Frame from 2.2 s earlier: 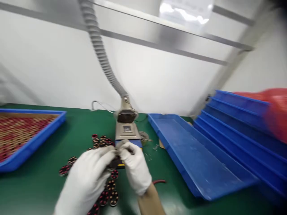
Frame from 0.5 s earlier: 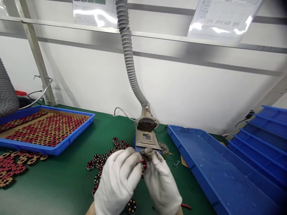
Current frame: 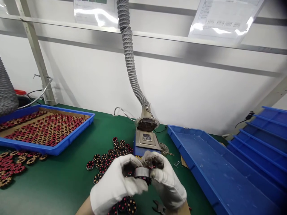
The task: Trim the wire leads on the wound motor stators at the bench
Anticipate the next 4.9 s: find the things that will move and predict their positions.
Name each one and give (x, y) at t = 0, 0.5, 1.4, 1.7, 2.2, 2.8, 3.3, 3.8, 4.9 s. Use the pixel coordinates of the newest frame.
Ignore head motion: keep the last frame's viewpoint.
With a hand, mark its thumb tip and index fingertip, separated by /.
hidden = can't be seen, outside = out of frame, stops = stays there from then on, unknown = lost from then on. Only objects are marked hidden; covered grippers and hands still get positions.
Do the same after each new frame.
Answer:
wound motor stator with red coils: (142, 174) (143, 166) (143, 166) (138, 162) (135, 159) (130, 160) (128, 161) (131, 159) (134, 164)
left hand: (142, 180)/(140, 169) (135, 167)/(141, 167) (135, 167)/(141, 167) (132, 164)/(137, 160) (131, 164)/(137, 154) (123, 160)/(131, 156) (119, 157)/(124, 154) (117, 154)/(121, 149) (115, 155)/(117, 153)
right hand: (153, 176)/(147, 164) (157, 152)/(155, 151) (158, 152)/(158, 152) (150, 154)/(149, 145) (139, 157)/(137, 149) (135, 160)/(133, 152) (134, 159)/(133, 149) (139, 158)/(132, 155) (142, 163)/(137, 153)

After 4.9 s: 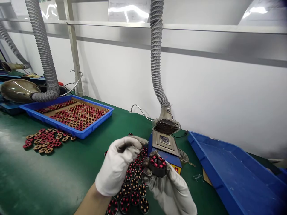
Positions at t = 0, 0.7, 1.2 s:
left hand: (140, 151)/(144, 150) (156, 158)/(158, 147) (149, 155)/(149, 147)
right hand: (168, 167)/(160, 155) (149, 168)/(160, 163) (154, 165)/(167, 166)

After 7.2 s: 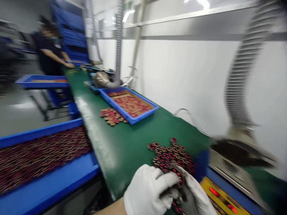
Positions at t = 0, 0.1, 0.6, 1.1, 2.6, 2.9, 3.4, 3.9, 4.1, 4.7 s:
wound motor stator with red coils: (177, 179) (150, 175) hidden hidden hidden hidden hidden hidden hidden hidden
wound motor stator with red coils: hidden hidden hidden hidden (278, 206) (274, 203) (275, 200) (257, 191) (264, 193) (248, 187)
left hand: (173, 192)/(179, 182) (146, 183)/(149, 173) outside (67, 166)/(67, 160) (257, 198)/(277, 193) (260, 199)/(278, 196) (267, 205)/(275, 199) (236, 170)/(253, 177) (239, 188)/(263, 180) (239, 180)/(254, 182)
right hand: (184, 175)/(174, 166) (158, 169)/(153, 165) unknown

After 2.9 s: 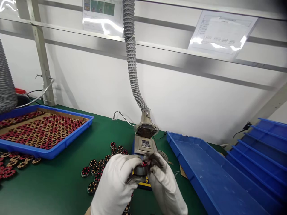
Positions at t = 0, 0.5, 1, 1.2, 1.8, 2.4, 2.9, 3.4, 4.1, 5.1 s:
wound motor stator with red coils: (141, 168) (139, 167) (132, 168) (136, 166) (131, 167) (134, 164) (131, 170) (134, 170) (127, 172) (128, 171)
left hand: (137, 171)/(141, 162) (136, 175)/(139, 166) (121, 160)/(128, 160) (128, 172)/(133, 157) (123, 168)/(128, 164) (122, 165)/(126, 153) (113, 157)/(118, 154) (111, 159)/(115, 154) (128, 160)/(131, 155) (117, 151)/(116, 144)
right hand: (152, 163)/(150, 154) (156, 161)/(154, 151) (139, 167)/(137, 157) (144, 166)/(139, 158) (134, 168)/(132, 158) (142, 163)/(134, 160) (140, 170)/(133, 160) (142, 172)/(137, 161) (127, 174)/(133, 169) (125, 178)/(135, 172)

